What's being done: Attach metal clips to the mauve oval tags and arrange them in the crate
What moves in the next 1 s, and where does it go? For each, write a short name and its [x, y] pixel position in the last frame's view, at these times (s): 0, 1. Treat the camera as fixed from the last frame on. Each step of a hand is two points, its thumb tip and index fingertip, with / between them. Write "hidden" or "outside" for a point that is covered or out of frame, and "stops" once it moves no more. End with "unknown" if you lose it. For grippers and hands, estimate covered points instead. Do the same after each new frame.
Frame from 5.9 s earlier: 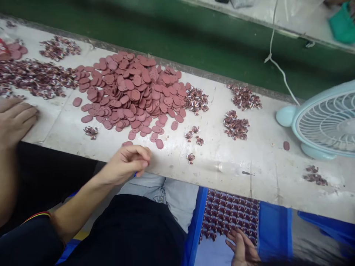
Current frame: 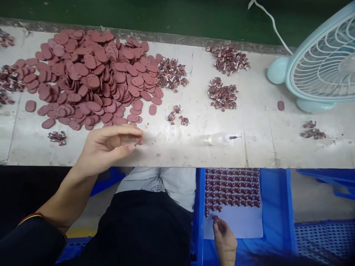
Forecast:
left hand: [137, 143]/[141, 135] [128, 143]/[131, 139]
right hand: [214, 218]/[215, 220] [226, 210]/[228, 212]

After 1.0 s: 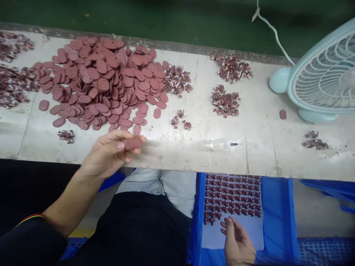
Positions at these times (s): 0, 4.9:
mauve oval tag with metal clip: [133, 143] [162, 180]
left hand: [133, 144]/[135, 140] [155, 187]/[159, 184]
right hand: [225, 218]/[227, 219] [162, 180]/[171, 175]

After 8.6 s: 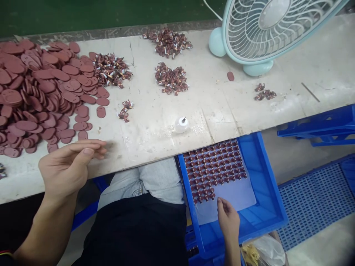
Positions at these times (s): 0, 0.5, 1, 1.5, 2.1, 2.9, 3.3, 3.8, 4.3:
right hand: [218, 199]/[216, 201] [214, 190]/[215, 191] [214, 190]/[215, 191] [210, 191]/[212, 193] [211, 191]/[214, 192] [211, 197]/[214, 198] [212, 198]/[216, 199] [198, 202]/[201, 202] [198, 202]/[201, 204]

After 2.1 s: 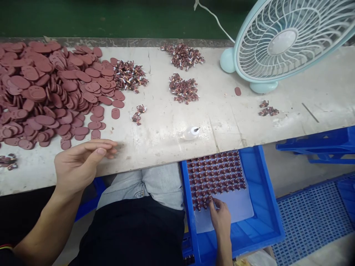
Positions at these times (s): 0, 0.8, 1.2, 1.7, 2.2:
right hand: [210, 199]/[213, 201] [209, 205]/[212, 206] [210, 206]/[214, 208] [196, 209]/[199, 210] [196, 209]/[199, 211]

